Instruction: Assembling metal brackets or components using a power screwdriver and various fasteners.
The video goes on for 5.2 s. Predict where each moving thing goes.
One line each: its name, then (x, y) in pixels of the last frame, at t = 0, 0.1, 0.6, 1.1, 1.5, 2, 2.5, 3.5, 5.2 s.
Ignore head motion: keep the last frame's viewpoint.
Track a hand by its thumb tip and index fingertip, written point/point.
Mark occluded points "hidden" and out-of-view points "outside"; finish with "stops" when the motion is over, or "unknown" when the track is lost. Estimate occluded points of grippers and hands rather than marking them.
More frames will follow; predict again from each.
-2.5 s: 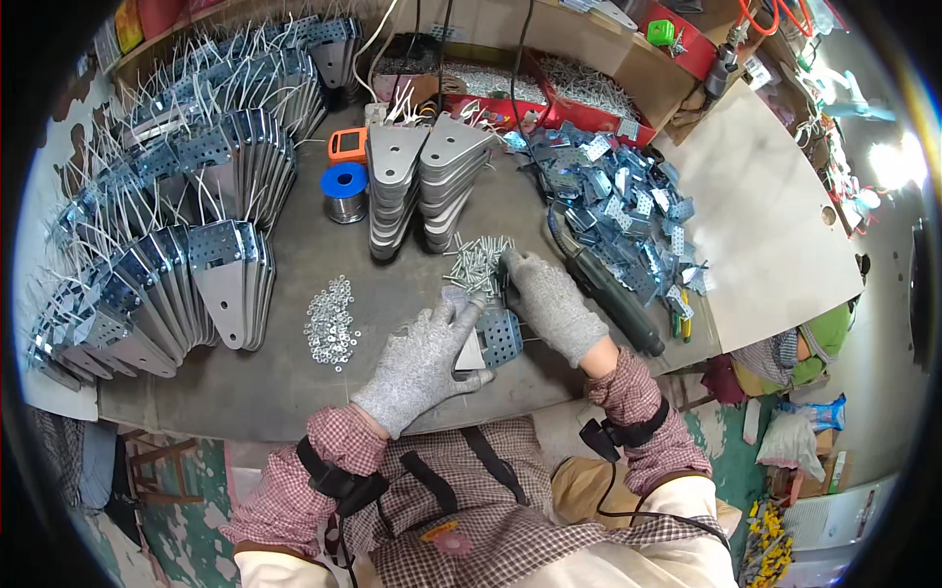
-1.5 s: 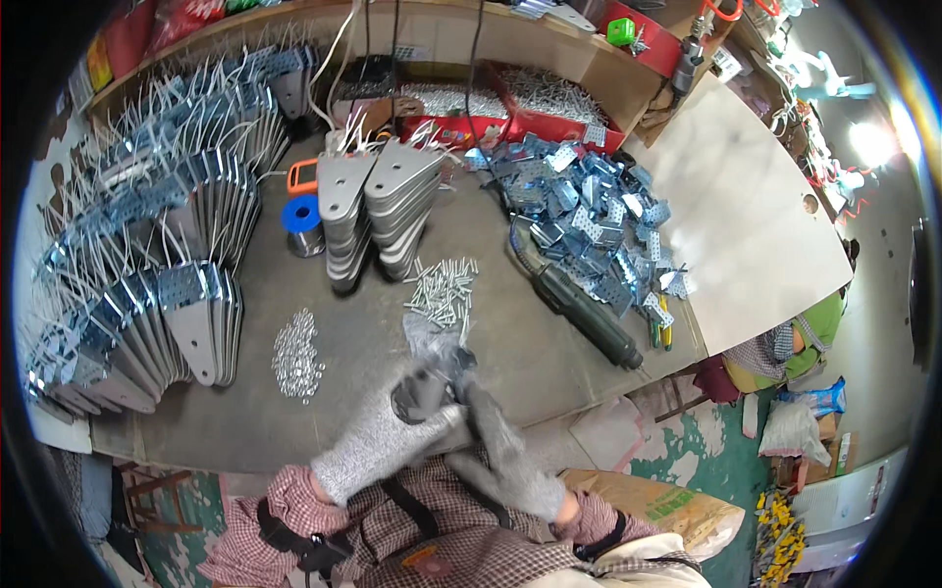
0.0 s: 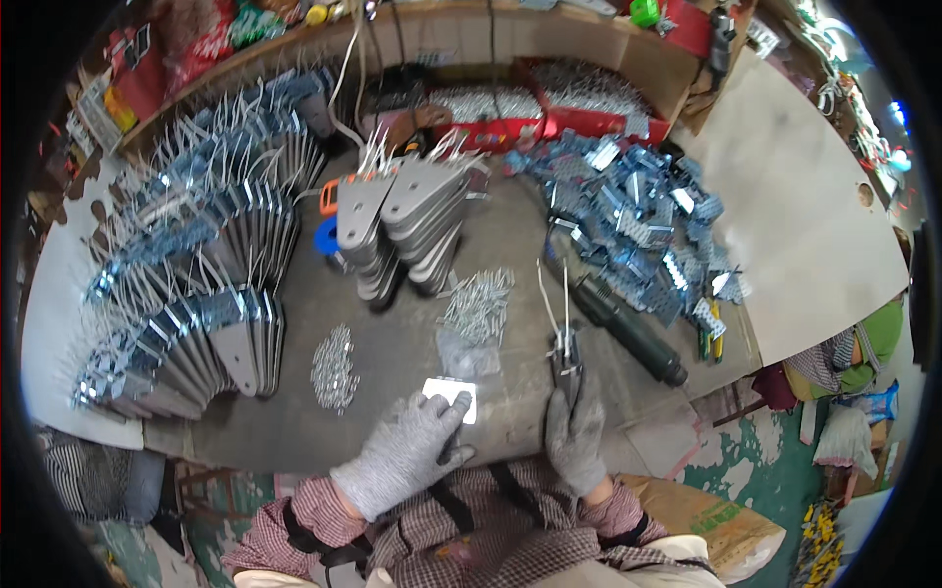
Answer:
dark green power screwdriver: (629, 332) (629, 332) (629, 332) (629, 332) (629, 332) (629, 332) (668, 302) (569, 355) (565, 356)
gray triangular plate with white wires: (567, 379) (564, 384) (462, 409) (454, 417) (451, 418) (439, 418) (444, 411) (449, 421) (450, 421)
blue perforated metal bracket: (449, 400) (462, 400) (440, 377) (432, 386) (425, 389) (430, 381) stops
left hand: (462, 452)/(464, 405) (462, 419)/(454, 368) (420, 380)/(404, 352) (412, 398)/(402, 371) (408, 393)/(399, 369) (442, 450)/(416, 395) (463, 453)/(428, 392) (440, 447)/(413, 388) (432, 420)/(428, 404)
right hand: (554, 402)/(577, 365) (550, 401)/(570, 357) (469, 416)/(461, 360) (459, 426)/(458, 372) (460, 432)/(452, 377) (499, 439)/(486, 397) (687, 325)/(643, 292) (607, 330)/(587, 299) (601, 326)/(579, 305)

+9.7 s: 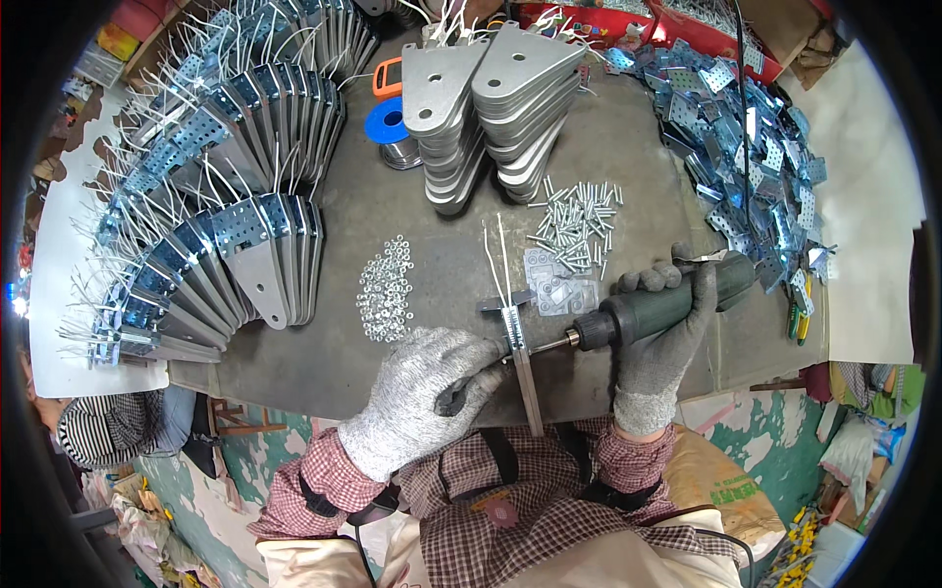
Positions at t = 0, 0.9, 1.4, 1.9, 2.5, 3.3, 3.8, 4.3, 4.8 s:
gray triangular plate with white wires: (524, 372) (524, 372) (526, 373) (522, 372) (521, 370) (528, 371) (520, 367) (513, 367) (501, 317)
blue perforated metal bracket: (509, 325) (509, 326) (511, 326) (506, 325) (505, 325) (515, 325) (503, 317) (492, 327) (515, 361)
left hand: (495, 378)/(492, 355) (502, 393)/(488, 366) (501, 384)/(492, 365) (489, 374)/(497, 344) (487, 380)/(491, 351) (510, 376)/(507, 349) (514, 365)/(501, 351) (504, 389)/(482, 343) (481, 399)/(504, 381)

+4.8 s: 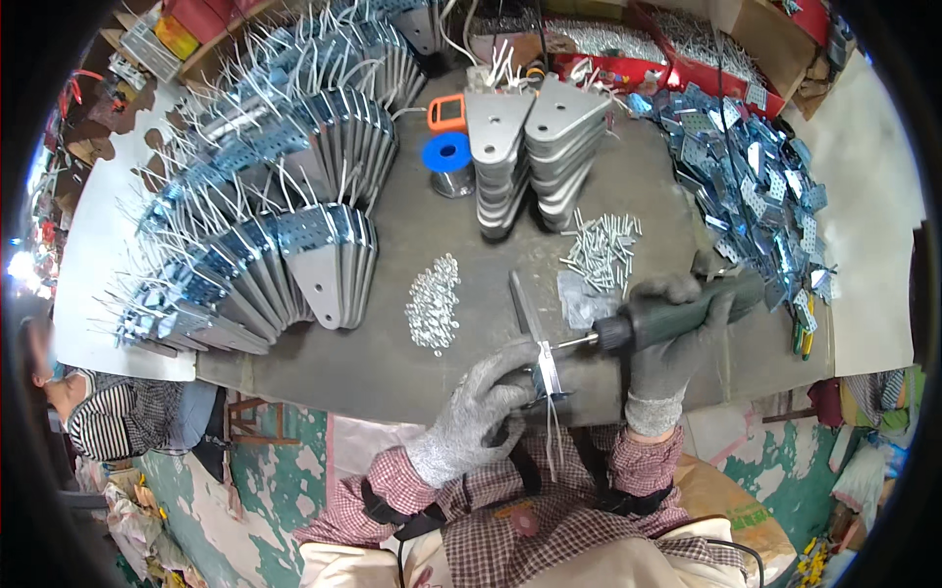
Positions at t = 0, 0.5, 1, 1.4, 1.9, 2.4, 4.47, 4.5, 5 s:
dark green power screwdriver: (677, 312) (662, 311) (660, 312) (662, 312) (660, 312) (670, 317) (745, 288) stops
gray triangular plate with white wires: (533, 332) (526, 335) (528, 334) (530, 334) (531, 332) (525, 340) (303, 283) stops
gray triangular plate with white wires: hidden hidden hidden hidden hidden hidden (589, 301) (569, 334) (555, 365)
blue perforated metal bracket: (543, 372) (534, 372) (539, 373) (540, 373) (536, 372) (525, 385) (288, 240) stops
blue perforated metal bracket: hidden hidden hidden hidden hidden hidden (695, 296) (695, 296) (591, 359)
left hand: (514, 402)/(538, 382) (452, 339)/(452, 321) (523, 394)/(518, 359) (523, 388)/(523, 359) (517, 369)/(515, 345) (515, 381)/(522, 362) (608, 336)/(606, 221) (586, 373)/(594, 262) (573, 413)/(568, 312)
right hand: (726, 295)/(704, 259) (701, 283)/(677, 257) (701, 284)/(679, 273) (703, 285)/(680, 273) (705, 285)/(680, 275) (702, 305)/(674, 290) (716, 329)/(712, 306) (707, 324)/(705, 303) (615, 398)/(595, 379)

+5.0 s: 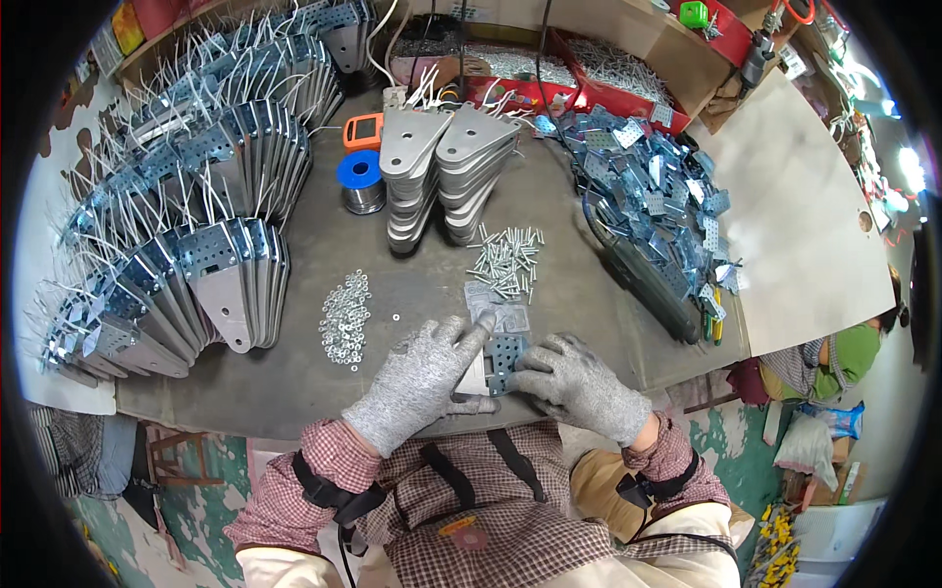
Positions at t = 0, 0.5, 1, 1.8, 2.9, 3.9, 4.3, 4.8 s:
gray triangular plate with white wires: (471, 370) (474, 367) (476, 367) (480, 348) (481, 351) (577, 357) (581, 358) (485, 390)
blue perforated metal bracket: (505, 362) (509, 358) (511, 358) (513, 334) (512, 325) (586, 325) (587, 328) hidden
blue perforated metal bracket: hidden hidden hidden hidden hidden (636, 130) (469, 375) (464, 353)
left hand: (495, 415)/(479, 319) (497, 401)/(484, 316) (497, 402)/(481, 319) (502, 378)/(497, 296) (500, 380)/(498, 300) (614, 171)/(627, 160) (443, 379)/(447, 359) (446, 366)/(431, 332)
right hand: (534, 397)/(511, 380) (529, 297)/(535, 279) (525, 315)/(525, 292) (535, 270)/(546, 245) (512, 376)/(502, 348) (561, 377)/(589, 341) (560, 378)/(575, 351) (492, 399)/(481, 335)

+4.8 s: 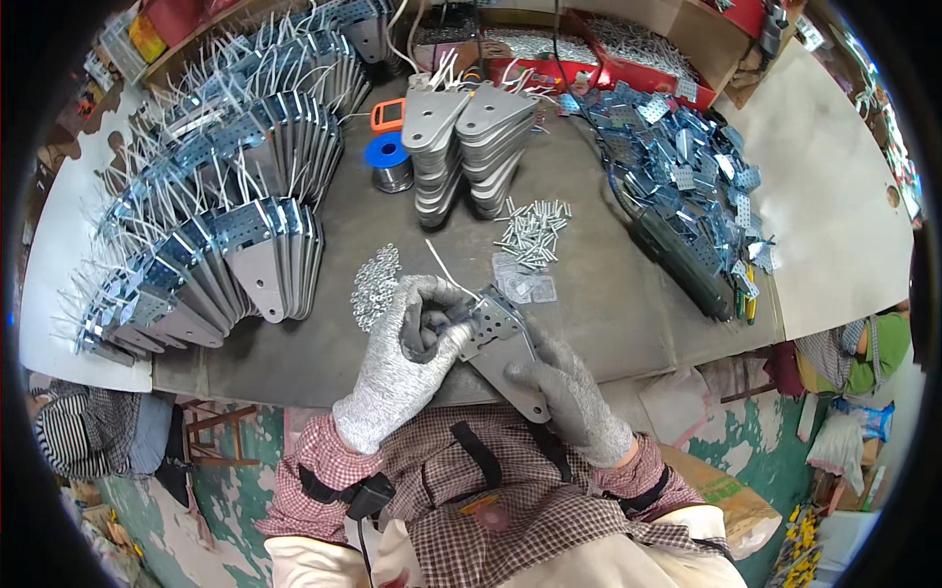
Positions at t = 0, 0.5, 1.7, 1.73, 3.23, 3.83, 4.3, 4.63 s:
dark green power screwdriver: (683, 266) (683, 266) (616, 279) (611, 285) (608, 289) (605, 290) (609, 290) (606, 298)
gray triangular plate with white wires: (508, 360) (497, 360) stops
left hand: (469, 335)/(454, 301) (457, 324)/(443, 299) (506, 402)/(474, 332) (503, 404)/(473, 334) (474, 363)/(465, 343) (483, 373)/(471, 355) (477, 364)/(473, 341) (483, 365)/(475, 349)
right hand: (513, 368)/(506, 306) (504, 374)/(495, 315) (684, 269)/(660, 241) (679, 273)/(655, 244) (662, 268)/(637, 243) (657, 266)/(635, 261) (661, 266)/(639, 263) (662, 271)/(641, 267)

